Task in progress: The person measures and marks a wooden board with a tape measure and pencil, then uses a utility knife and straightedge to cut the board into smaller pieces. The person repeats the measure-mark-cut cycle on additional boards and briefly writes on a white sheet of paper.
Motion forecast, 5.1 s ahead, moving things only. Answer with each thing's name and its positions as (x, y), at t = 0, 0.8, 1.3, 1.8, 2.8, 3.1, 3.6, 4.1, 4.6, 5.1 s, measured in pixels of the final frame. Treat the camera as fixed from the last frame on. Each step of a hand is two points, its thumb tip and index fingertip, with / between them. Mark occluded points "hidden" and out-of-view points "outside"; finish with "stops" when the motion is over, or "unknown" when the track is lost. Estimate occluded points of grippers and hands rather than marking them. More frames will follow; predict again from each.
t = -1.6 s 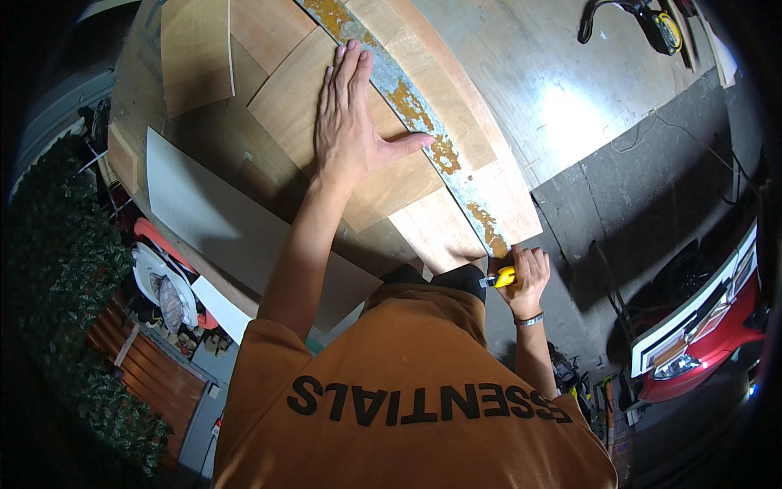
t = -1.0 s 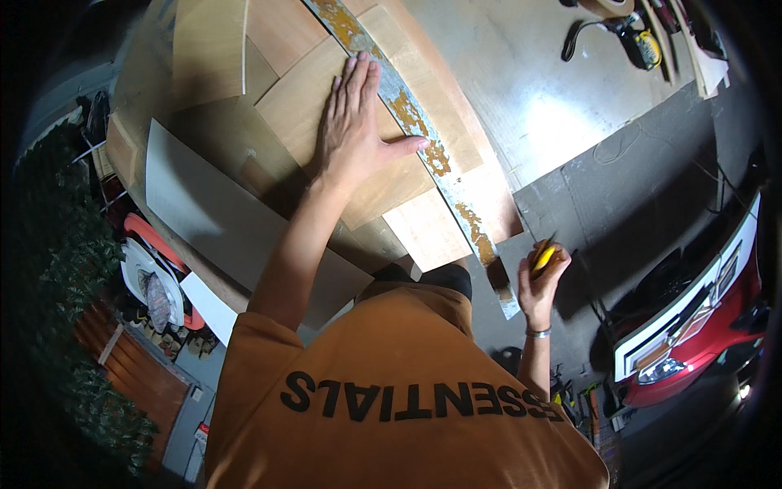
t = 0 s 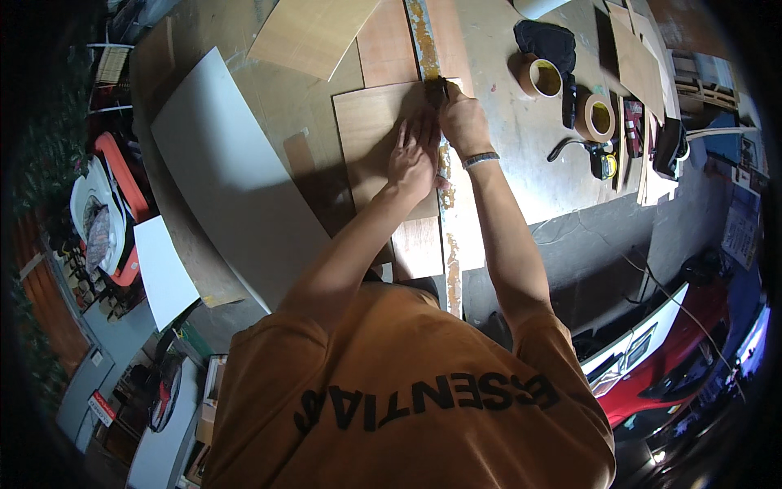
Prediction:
yellow utility knife: (445, 93) (471, 215) (449, 93) (461, 215) (454, 140) (459, 218) (472, 230) (529, 181) (473, 123) (457, 94)
long rusty metal straightedge: (444, 165) (445, 162) (446, 166) (446, 164) (446, 162) (444, 162) (456, 156) (513, 109) stops
pale plywood panel: (391, 153) (396, 156) (395, 153) (397, 153) (393, 152) (394, 150) (400, 150) (407, 151) stops
left hand: (446, 184)/(434, 118) (446, 186)/(437, 116) (449, 185)/(438, 119) (447, 185)/(438, 116) (442, 179)/(439, 117) (445, 183)/(437, 113) (434, 152)/(427, 116) stops
right hand: (446, 93)/(446, 89) (469, 224)/(473, 200) (450, 96)/(449, 85) (460, 223)/(466, 202) (452, 149)/(456, 128) (462, 227)/(467, 203) (457, 236)/(480, 234) (534, 168)/(529, 164) (464, 118)/(473, 116) (452, 95)/(462, 101)

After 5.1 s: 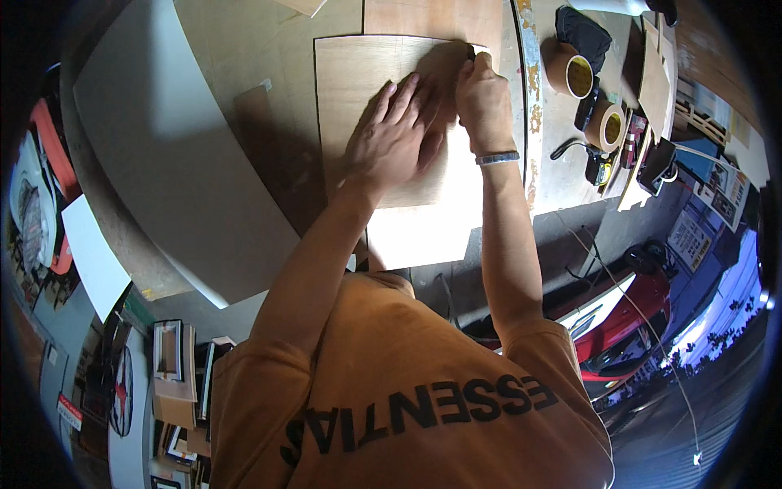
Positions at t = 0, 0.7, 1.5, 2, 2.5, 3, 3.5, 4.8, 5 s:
yellow utility knife: (470, 61) (470, 62) (463, 123) (448, 220) (469, 60) (478, 102) (446, 227) (560, 140) (560, 140)
pale plywood panel: (401, 120) (401, 120) (397, 121) (398, 120) (400, 119) (400, 121) (389, 117) outside outside
pale plywood board: (305, 5) (305, 5) (305, 5) (305, 5) (305, 5) (305, 5) (305, 5) (305, 5) outside
narrow plywood strip: hidden hidden hidden hidden hidden hidden (473, 125) (500, 109) (579, 146)
left hand: (437, 133)/(433, 92) (440, 132)/(434, 91) (436, 126)/(436, 84) (433, 122)/(434, 80) (437, 126)/(433, 87) (436, 124)/(435, 85) (432, 121)/(432, 80) outside outside
right hand: (466, 62)/(474, 70) (467, 60)/(475, 67) (463, 129)/(465, 137) (448, 222)/(453, 227) (467, 52)/(469, 62) (467, 54)/(469, 68) (442, 227)/(448, 231) (483, 164)/(497, 154) (545, 178)/(550, 180)

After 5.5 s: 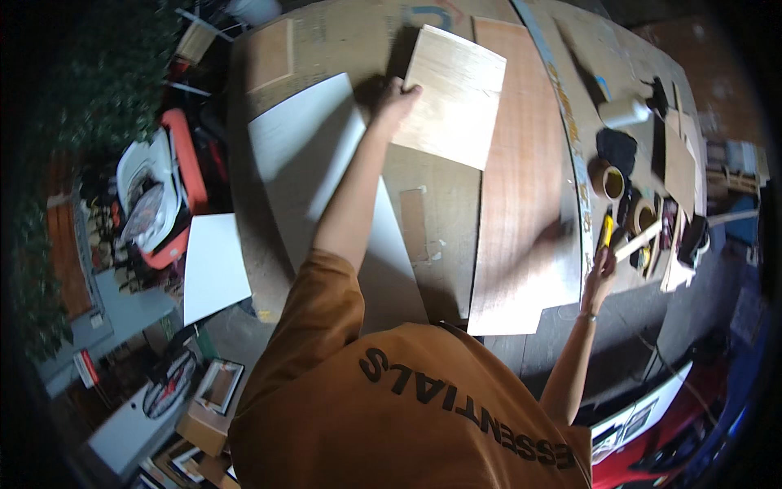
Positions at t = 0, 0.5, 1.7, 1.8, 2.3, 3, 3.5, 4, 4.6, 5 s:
pale plywood panel: (450, 98) (418, 229) (377, 116) (400, 134) (401, 118) (309, 75) (282, 78) stops
pale plywood board: (464, 55) (397, 154) (445, 105) (468, 129) (475, 115) hidden hidden hidden hidden hidden
stack of small plywood panels: (269, 55) (269, 55) hidden hidden hidden (176, 165) (225, 207) (259, 233) (262, 233) (251, 97)
left hand: (422, 90)/(406, 87) (378, 243)/(379, 240) (264, 59)/(255, 64) (278, 53)/(267, 59) (273, 60)/(272, 59) (173, 192)/(173, 181) (226, 245)/(231, 232) (253, 256)/(261, 239) (259, 250)/(265, 241) (239, 95)/(244, 88)
right hand: (602, 249)/(602, 247) (474, 253)/(475, 220) (463, 158)/(486, 141) (482, 185)/(504, 169) (489, 172)/(511, 156) (336, 44)/(331, 35) (427, 152)/(434, 145) (433, 176)/(433, 165) (435, 176)/(436, 168) (426, 177)/(424, 167)

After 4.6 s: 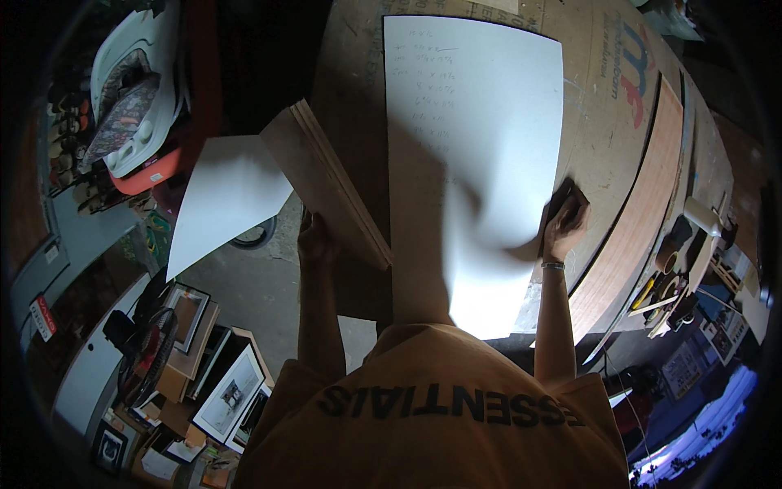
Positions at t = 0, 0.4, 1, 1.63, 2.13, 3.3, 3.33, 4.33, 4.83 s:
pale plywood board: hidden hidden hidden outside outside (617, 307) (624, 306) (695, 260) (695, 260)
stack of small plywood panels: (328, 186) outside outside (316, 42) (265, 202) outside stops
left hand: (312, 206)/(316, 190) outside outside (276, 90)/(267, 73) (252, 245)/(242, 223) outside outside (323, 308)/(321, 299) (374, 316)/(358, 304)
right hand: (572, 199)/(575, 191) (568, 199)/(570, 187) (560, 201)/(565, 189) (573, 115)/(568, 115) (505, 1)/(518, 3) (575, 351)/(580, 342) (583, 350)/(587, 341) (638, 322)/(634, 319) (648, 287)/(646, 288)

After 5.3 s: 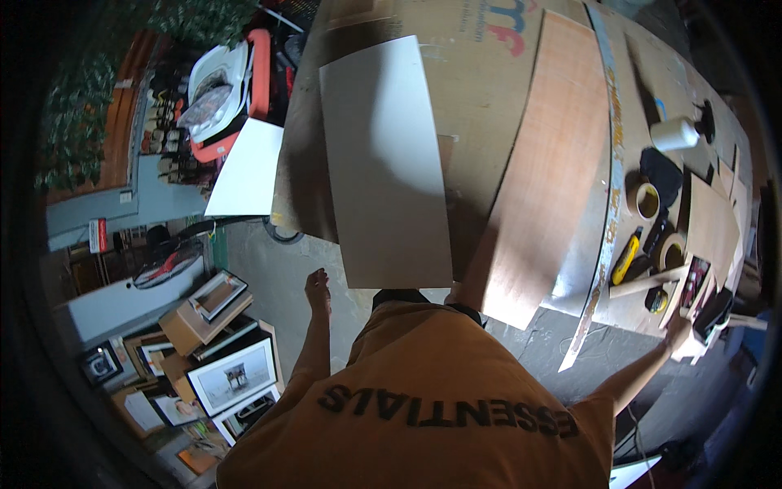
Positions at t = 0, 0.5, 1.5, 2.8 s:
large white sheet with notes: (386, 165) (386, 165) (386, 165) (401, 148)
yellow pencil: hidden (688, 248) (380, 97) (466, 146)
left hand: (321, 271)/(323, 270) (310, 184)/(308, 180) (344, 160)/(333, 140) (347, 163)/(334, 141)
right hand: (679, 309)/(675, 318) (699, 264)/(694, 243) (372, 90)/(372, 91) (459, 135)/(469, 125)

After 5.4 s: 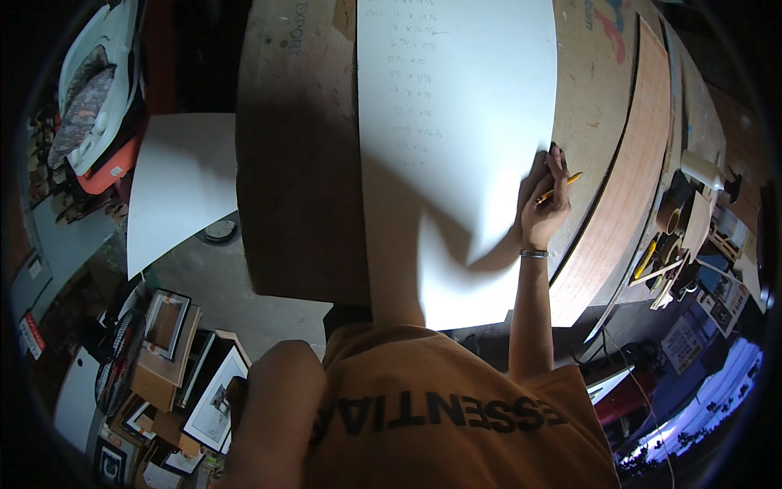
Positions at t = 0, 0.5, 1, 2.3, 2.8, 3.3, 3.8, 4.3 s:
large white sheet with notes: (455, 141) (456, 142) (451, 137) (448, 133) (447, 136) (447, 139) (447, 139) (434, 129)
yellow pencil: (560, 187) (558, 187) (610, 306) hidden hidden hidden (580, 240) (519, 217)
right hand: (552, 176)/(549, 154) (553, 178)/(550, 154) (662, 327)/(648, 299) (659, 472)/(636, 478) (650, 466)/(641, 457) (658, 473)/(642, 470) (572, 224)/(562, 239) (508, 224)/(522, 206)

